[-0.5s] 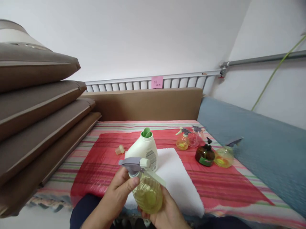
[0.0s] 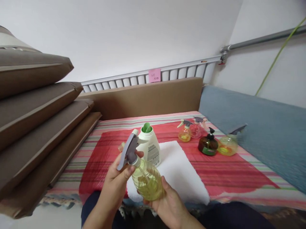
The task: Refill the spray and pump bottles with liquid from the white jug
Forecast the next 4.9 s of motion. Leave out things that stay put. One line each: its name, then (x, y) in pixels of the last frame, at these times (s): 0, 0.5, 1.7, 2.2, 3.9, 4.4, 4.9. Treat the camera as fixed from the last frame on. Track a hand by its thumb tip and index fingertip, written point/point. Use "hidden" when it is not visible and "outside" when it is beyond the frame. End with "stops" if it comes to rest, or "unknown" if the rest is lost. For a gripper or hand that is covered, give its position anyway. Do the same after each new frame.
ribbed clear yellow spray bottle: (147, 181) (148, 177) (153, 177) (149, 184) hidden hidden (199, 156)
grey and pale green trigger spray head: (130, 150) (132, 147) (140, 153) (132, 155) (178, 169) (176, 178) (176, 178)
left hand: (135, 165)/(136, 154) (139, 159)/(136, 150) (137, 173)/(131, 155) (135, 161)/(128, 150) (169, 166)/(170, 153) (164, 173)/(168, 160) unknown
right hand: (161, 175)/(147, 172) (162, 174)/(151, 168) (165, 173)/(151, 174) (160, 176)/(148, 179) unknown

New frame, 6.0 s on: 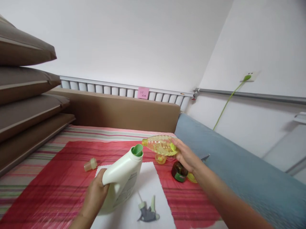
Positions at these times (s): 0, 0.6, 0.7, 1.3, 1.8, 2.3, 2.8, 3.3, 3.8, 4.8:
ribbed clear yellow spray bottle: (162, 145) (162, 145) (162, 145) (164, 143) (164, 142) (164, 141) (160, 138) (151, 134) (162, 136) (138, 150)
right hand: (172, 139)/(167, 137) (170, 137)/(169, 136) (170, 136)/(169, 136) (171, 135)/(171, 134) (171, 134)/(172, 132) (169, 133)/(170, 129) (163, 135)/(164, 123) (151, 139)/(150, 121) (170, 136)/(169, 127) (137, 161)/(140, 153)

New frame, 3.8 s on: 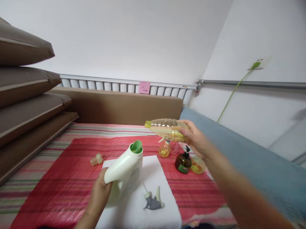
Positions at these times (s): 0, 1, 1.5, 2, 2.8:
ribbed clear yellow spray bottle: (167, 129) (143, 144) (135, 145) (139, 147) (139, 147)
grey and pale green trigger spray head: (154, 202) (154, 202) (154, 202) (154, 202) (155, 189)
white jug with green spout: (124, 174) hidden hidden (119, 175) (119, 170)
right hand: (176, 129)/(174, 121) (142, 154)/(145, 147) (134, 151)/(139, 147) unknown

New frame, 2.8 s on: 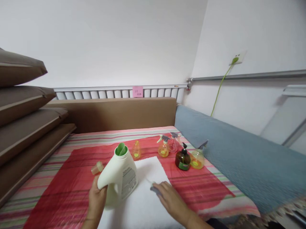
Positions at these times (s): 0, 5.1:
ribbed clear yellow spray bottle: (137, 151) (136, 119)
grey and pale green trigger spray head: (155, 190) (139, 102)
white jug with green spout: (118, 176) (119, 169)
left hand: (108, 179)/(105, 174) (79, 152)/(79, 145)
right hand: (159, 195)/(151, 185) (133, 125)/(136, 114)

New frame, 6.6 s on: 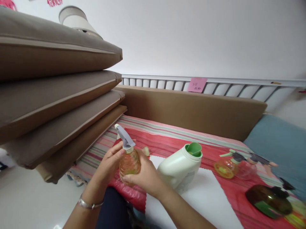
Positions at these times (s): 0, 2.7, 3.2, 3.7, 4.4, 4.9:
ribbed clear yellow spray bottle: (130, 165) (127, 155) stops
grey and pale green trigger spray head: (125, 137) hidden (122, 144) stops
white jug with green spout: (180, 169) (180, 169) (180, 169) (184, 174) (186, 172) (233, 187)
dark green pump bottle: (269, 202) (269, 202) hidden hidden (254, 220) outside
right hand: (125, 178)/(127, 152) outside unknown

